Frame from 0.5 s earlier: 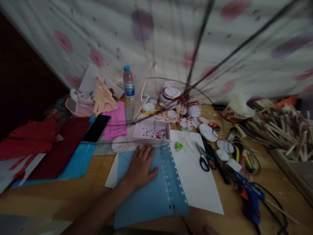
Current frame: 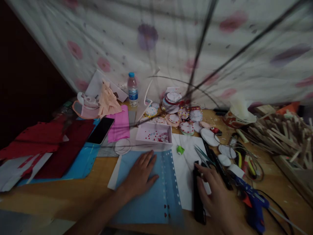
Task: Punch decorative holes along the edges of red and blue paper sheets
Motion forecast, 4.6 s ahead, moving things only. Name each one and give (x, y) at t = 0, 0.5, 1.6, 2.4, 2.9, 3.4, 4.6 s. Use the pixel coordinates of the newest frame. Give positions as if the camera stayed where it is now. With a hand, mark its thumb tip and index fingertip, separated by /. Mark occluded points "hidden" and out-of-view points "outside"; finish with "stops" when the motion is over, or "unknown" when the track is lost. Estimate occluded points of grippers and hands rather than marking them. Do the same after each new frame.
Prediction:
blue paper sheet: (143, 195) (143, 195) hidden (140, 187) (142, 181) (141, 187) (141, 187)
black utility knife: (199, 193) (196, 186) (198, 192) (168, 163) (208, 185) (220, 191) (171, 172)
perforated blue paper strip: (172, 186) (171, 189) hidden (175, 194) (174, 179) (169, 180) (169, 180)
right hand: (198, 178)/(193, 166) (168, 180)/(171, 186) (192, 178)/(200, 165) (164, 163)/(158, 153) (202, 159)/(181, 156) (196, 179)/(181, 167) (161, 158)/(161, 153)

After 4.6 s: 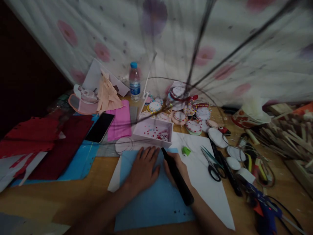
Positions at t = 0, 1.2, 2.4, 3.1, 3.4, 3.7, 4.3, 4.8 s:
black utility knife: (178, 178) (182, 220) outside (218, 194) stops
left hand: (160, 165)/(161, 150) (159, 166)/(161, 150) (161, 169)/(161, 152) (162, 184)/(160, 162) (162, 184)/(161, 162) (165, 189)/(163, 164) stops
right hand: (166, 161)/(166, 155) (171, 194)/(166, 188) (210, 215)/(203, 202) (179, 177)/(183, 162) (182, 174)/(182, 163) (171, 180)/(170, 170) (170, 180)/(171, 187) (171, 183)/(172, 187)

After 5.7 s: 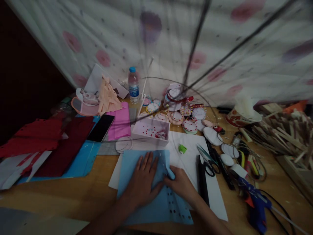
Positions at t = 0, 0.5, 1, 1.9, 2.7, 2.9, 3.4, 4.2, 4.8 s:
blue paper sheet: (143, 189) (143, 189) (143, 189) (143, 189) (143, 189) (143, 189) (139, 192) (138, 194) (139, 180)
perforated blue paper strip: (175, 187) (175, 186) (170, 178) (172, 178) (134, 165) (83, 146) (81, 141) stops
small blue paper scrap: hidden hidden hidden hidden (169, 161) (169, 161) (164, 173) (165, 175) (168, 187)
left hand: (163, 182)/(159, 158) (163, 182)/(159, 159) (160, 182)/(154, 154) (156, 178)/(153, 153) (128, 157)/(128, 157) (81, 141)/(82, 140) (154, 168)/(158, 158) (155, 156)/(158, 161) (163, 185)/(162, 192)
right hand: (167, 178)/(166, 179) (168, 173)/(168, 177) (167, 181)/(165, 175) (177, 188)/(184, 199) (161, 182)/(157, 178) (168, 167)/(164, 162) (166, 165)/(164, 167) (168, 186)/(165, 190) (170, 185)/(167, 184)

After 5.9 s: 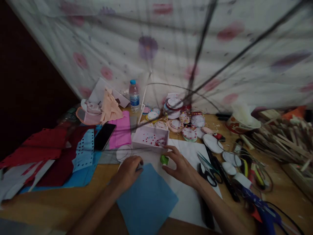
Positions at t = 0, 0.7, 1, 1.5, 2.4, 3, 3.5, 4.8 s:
blue paper sheet: (146, 198) (156, 205) outside (170, 231) (155, 206) (156, 220) (158, 218) (158, 217)
green craft hole punch: (164, 159) (206, 218) (224, 198) (200, 201) (159, 174) (156, 181) (153, 183) (154, 184)
left hand: (143, 169)/(144, 166) (137, 181)/(138, 182) outside (146, 214)/(151, 205) (143, 185)/(144, 175) (148, 189)/(144, 203) (150, 190)/(152, 198) (149, 191)/(148, 182)
right hand: (166, 165)/(163, 158) (206, 231)/(200, 207) (222, 204)/(218, 187) (187, 198)/(181, 194) (157, 184)/(156, 166) (156, 193)/(152, 175) (153, 198)/(148, 178) (156, 198)/(152, 189)

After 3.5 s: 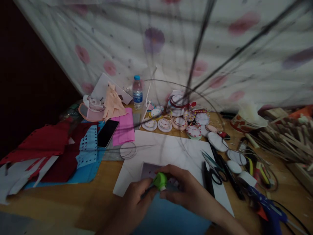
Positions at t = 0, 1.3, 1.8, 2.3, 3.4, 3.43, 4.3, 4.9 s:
blue paper sheet: (169, 217) (170, 217) (169, 218) (174, 217) (163, 211) (163, 211) (164, 215) (163, 219)
green craft hole punch: (161, 181) (161, 182) (161, 184) (161, 182) (167, 178) (167, 177) (162, 185) (160, 186)
left hand: (158, 188)/(159, 196) (156, 188)/(155, 179) (154, 189)/(154, 181) (163, 206)/(154, 167) (147, 188)/(147, 195) (147, 188)/(147, 195) (153, 192)/(156, 186) (161, 199)/(161, 179)
right hand: (161, 196)/(156, 176) (164, 196)/(159, 187) (163, 197)/(156, 186) (163, 194)/(151, 186) (166, 188)/(160, 175) (167, 188)/(160, 173) (164, 196)/(160, 189) (164, 195)/(156, 191)

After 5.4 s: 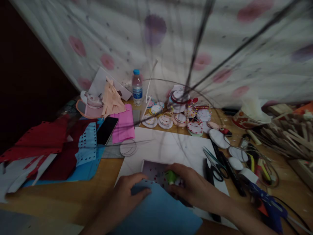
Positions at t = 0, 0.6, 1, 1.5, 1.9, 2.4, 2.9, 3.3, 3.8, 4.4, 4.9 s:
blue paper sheet: (159, 212) (163, 216) (163, 215) (162, 214) (161, 217) (162, 216) (166, 211) (171, 209) (170, 209) (170, 201) (173, 213)
green craft hole punch: (171, 178) (165, 186) (164, 183) (166, 182) (164, 183) (164, 180) (168, 174) (174, 166) (186, 164) (195, 190) (171, 200)
left hand: (148, 189)/(151, 185) (156, 183)/(159, 182) (155, 181)/(159, 181) (158, 183)/(160, 181) (167, 206)/(165, 174) (165, 197)/(167, 174) (151, 188)/(157, 185) (153, 190)/(158, 187) (152, 184)/(154, 184) (139, 190)/(136, 185) (176, 205)/(173, 190)
right hand: (172, 188)/(164, 176) (166, 202)/(158, 184) (163, 198)/(155, 181) (168, 191)/(163, 186) (164, 192)/(159, 183) (167, 189)/(159, 183) (169, 169)/(165, 177) (175, 159)/(169, 168) (188, 163)/(186, 168) (192, 202)/(188, 188) (168, 225)/(168, 197)

